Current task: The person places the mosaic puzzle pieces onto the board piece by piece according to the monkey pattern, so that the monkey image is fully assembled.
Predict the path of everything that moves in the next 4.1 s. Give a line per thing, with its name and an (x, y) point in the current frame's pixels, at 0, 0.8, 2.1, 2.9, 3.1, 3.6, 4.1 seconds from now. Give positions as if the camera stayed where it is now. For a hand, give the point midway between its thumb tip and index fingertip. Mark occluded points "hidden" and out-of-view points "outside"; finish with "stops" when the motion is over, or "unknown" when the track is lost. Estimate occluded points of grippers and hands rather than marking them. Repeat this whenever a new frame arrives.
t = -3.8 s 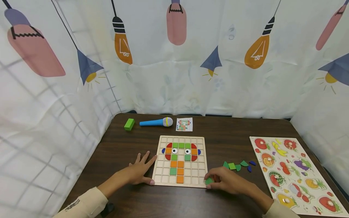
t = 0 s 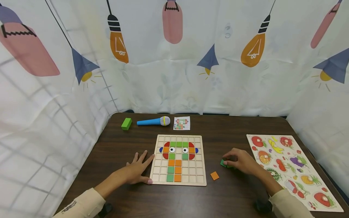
green quarter-circle tile: (223, 163) (223, 163) (196, 165) (185, 170) stops
right hand: (219, 162) (218, 165) (189, 169) (178, 172) (180, 174) (181, 172) (193, 168)

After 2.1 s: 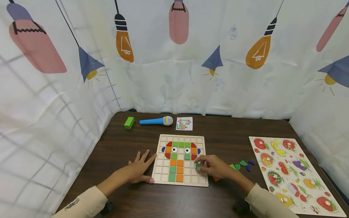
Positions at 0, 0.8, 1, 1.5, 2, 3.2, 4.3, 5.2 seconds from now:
green quarter-circle tile: (198, 165) (187, 170) stops
right hand: (191, 169) (180, 172) (182, 174) (183, 172) (195, 168) (238, 163) (233, 162) (226, 168)

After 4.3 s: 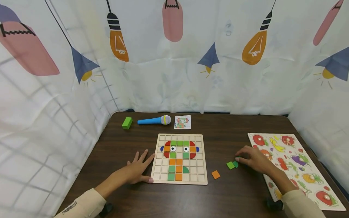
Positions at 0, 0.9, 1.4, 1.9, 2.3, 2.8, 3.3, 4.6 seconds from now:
light green square tile: (231, 165) (230, 164) (230, 164) (224, 162) (205, 162) (181, 167) (168, 168) (165, 169)
right hand: (232, 160) (225, 166) (225, 167) (217, 163) (199, 166) (175, 169) (161, 171) (159, 172)

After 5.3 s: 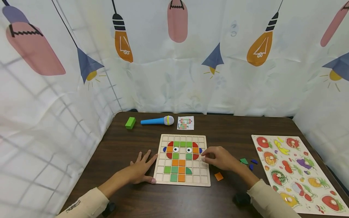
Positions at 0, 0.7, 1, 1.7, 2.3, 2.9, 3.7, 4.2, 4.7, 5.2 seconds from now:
green quarter-circle tile: (244, 161) (244, 161) (244, 160) (246, 160) (233, 157) (196, 158) (170, 163) stops
right hand: (197, 161) (239, 162) (240, 162) (240, 163) (223, 161) (189, 162) (163, 165) (161, 165) (162, 165) (172, 160)

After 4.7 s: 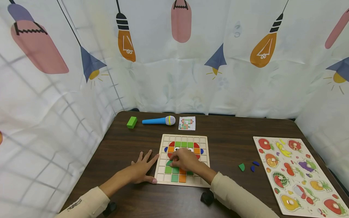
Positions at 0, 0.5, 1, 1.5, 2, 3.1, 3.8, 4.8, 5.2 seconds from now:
orange square tile: (220, 177) (220, 177) (220, 177) (220, 178) (220, 177) (171, 177) (168, 177) stops
right hand: (164, 165) (173, 160) (206, 166) (214, 180) (211, 180) (165, 180) (164, 181) (230, 168) (237, 170)

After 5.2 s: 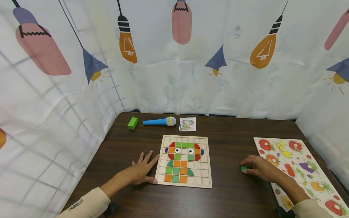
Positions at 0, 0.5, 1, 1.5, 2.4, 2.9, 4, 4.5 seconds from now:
green quarter-circle tile: (244, 168) (243, 168) (244, 168) (236, 164) (174, 173) (163, 177) stops
right hand: (237, 171) (238, 170) (239, 170) (229, 168) (167, 178) (156, 181) (158, 178) (202, 165)

